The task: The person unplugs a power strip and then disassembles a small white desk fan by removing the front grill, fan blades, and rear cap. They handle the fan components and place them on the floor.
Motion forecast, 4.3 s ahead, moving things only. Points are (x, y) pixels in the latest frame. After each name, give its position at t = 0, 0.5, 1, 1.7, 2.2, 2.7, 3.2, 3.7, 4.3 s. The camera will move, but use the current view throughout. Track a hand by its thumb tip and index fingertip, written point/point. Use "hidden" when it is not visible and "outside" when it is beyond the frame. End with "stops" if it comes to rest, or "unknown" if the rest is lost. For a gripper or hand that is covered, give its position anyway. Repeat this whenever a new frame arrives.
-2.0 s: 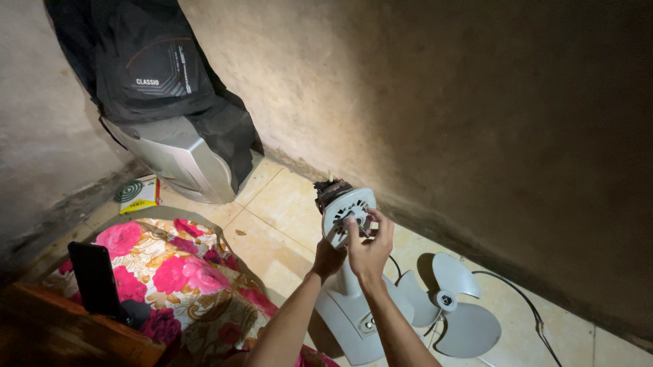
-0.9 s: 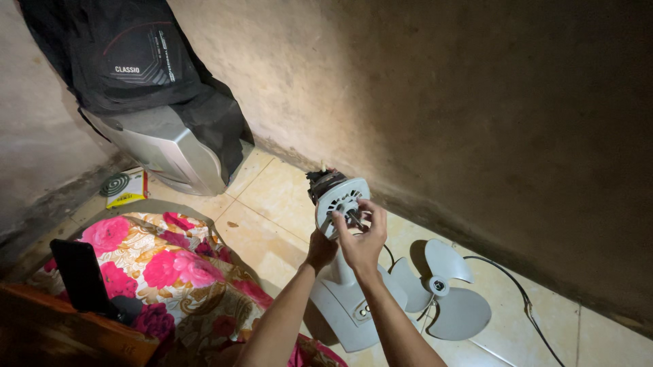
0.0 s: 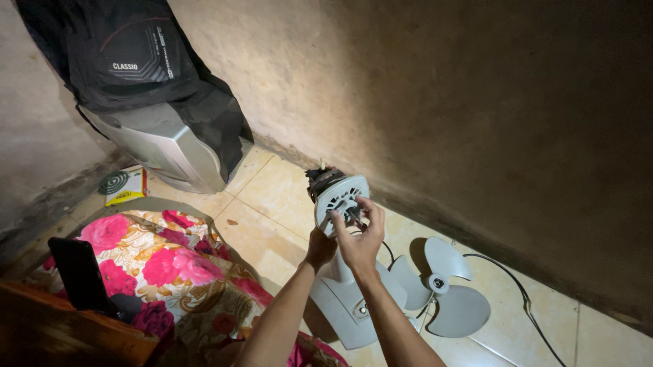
left hand: (343, 229)/(338, 214) (340, 228)/(334, 211) (342, 226)/(325, 205) (344, 230)/(325, 206) (343, 228)/(331, 210) (344, 229)/(329, 205) (345, 228)/(322, 201) stops

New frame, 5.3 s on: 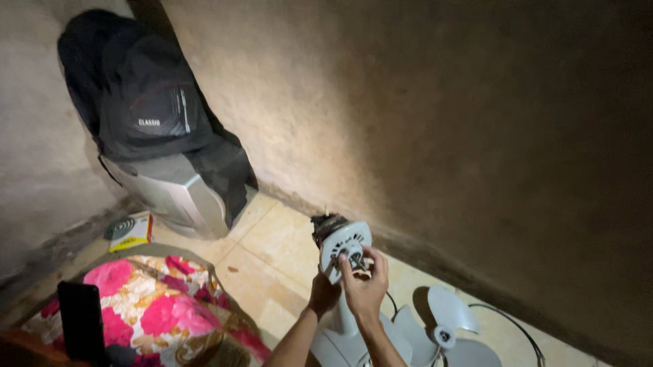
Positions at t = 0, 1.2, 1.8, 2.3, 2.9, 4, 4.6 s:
white desk fan body with motor: (344, 314) (345, 313) (345, 311) (341, 310) (341, 311) (345, 300) (345, 301)
left hand: (344, 274)/(336, 255) (341, 270)/(339, 258) (340, 271)/(333, 259) (339, 274)/(335, 264) (338, 272)/(334, 263) (322, 238)/(323, 228) (327, 238)/(327, 227)
right hand: (343, 258)/(361, 246) (337, 260)/(355, 242) (336, 260)/(351, 239) (334, 262)/(347, 238) (334, 259)/(350, 238) (335, 254)/(354, 237) (338, 258)/(356, 239)

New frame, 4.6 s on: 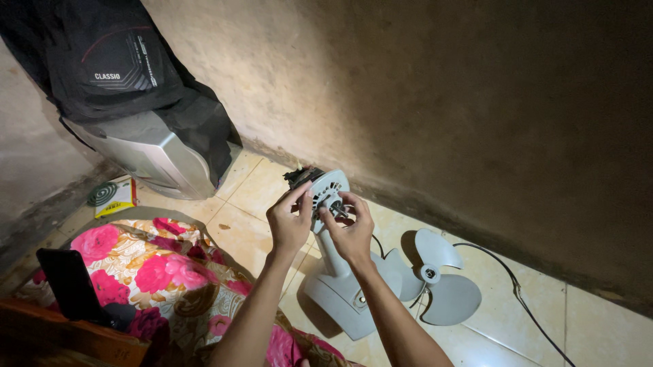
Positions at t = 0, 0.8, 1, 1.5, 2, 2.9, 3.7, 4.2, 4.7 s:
grey plastic ring lock nut: (334, 205) (334, 205) (334, 204) (334, 202) (331, 202) (336, 202) (339, 202) (337, 203) (367, 218)
right hand: (322, 212)/(339, 191) (321, 213)/(339, 190) (320, 211)/(338, 189) (322, 210)/(340, 187) (324, 208)/(338, 189) (324, 207)/(340, 188) (324, 206)/(345, 189) (329, 214)/(343, 192) (356, 227)/(373, 205)

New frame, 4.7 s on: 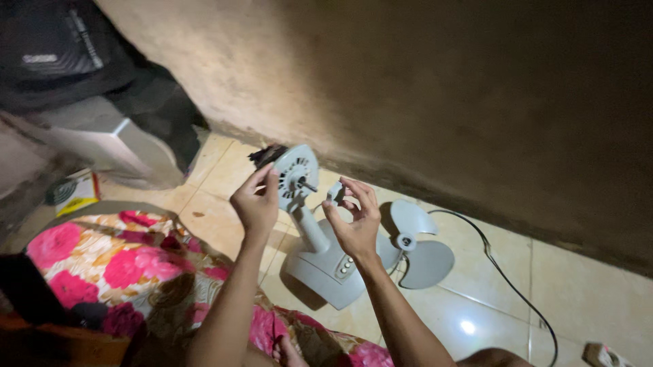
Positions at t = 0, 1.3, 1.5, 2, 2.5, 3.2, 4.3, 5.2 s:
white desk fan body with motor: (309, 226) (325, 223) (325, 223) (321, 228) (317, 230) (322, 233) (301, 232) (281, 219)
grey plastic ring lock nut: (336, 194) (424, 254) (418, 253) (408, 268) (400, 273) (404, 273) hidden (401, 282)
left hand: (274, 171)/(270, 164) (279, 187)/(274, 178) (269, 195)/(266, 187) (249, 214)/(247, 206) (236, 219)/(235, 211) (246, 223)/(245, 215) (272, 169)/(269, 163) (201, 157)/(207, 154)
right hand: (326, 204)/(340, 180) (408, 258)/(424, 240) (405, 256)/(419, 241) (398, 274)/(410, 262) (394, 278)/(405, 265) (402, 284)/(408, 267) (348, 235)/(355, 219) (342, 260)/(346, 251)

